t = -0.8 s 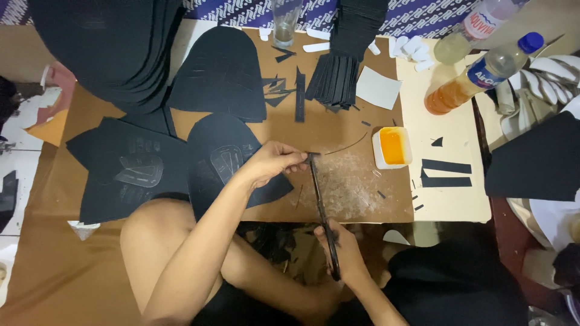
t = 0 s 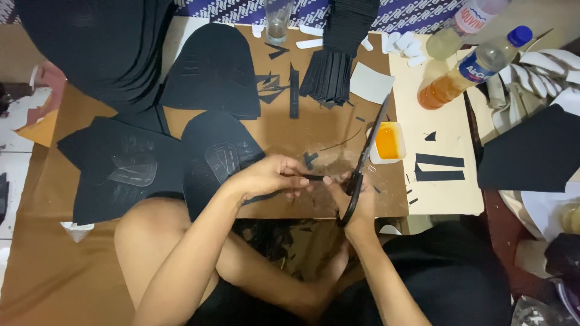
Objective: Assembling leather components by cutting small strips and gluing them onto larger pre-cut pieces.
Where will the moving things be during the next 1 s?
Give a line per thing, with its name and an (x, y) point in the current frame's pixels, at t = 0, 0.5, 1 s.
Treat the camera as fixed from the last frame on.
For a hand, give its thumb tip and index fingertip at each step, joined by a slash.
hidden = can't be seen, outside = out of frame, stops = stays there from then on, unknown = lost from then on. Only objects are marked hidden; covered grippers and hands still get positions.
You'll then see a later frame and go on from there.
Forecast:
black scissors: (361, 163) (325, 216) (324, 211)
small black leather strip: (313, 177) (296, 142) (298, 150)
left hand: (309, 185)/(311, 181) (292, 142)/(293, 150) (295, 150)/(295, 156)
right hand: (326, 178)/(341, 180) (319, 224)/(314, 228) (317, 218)/(317, 226)

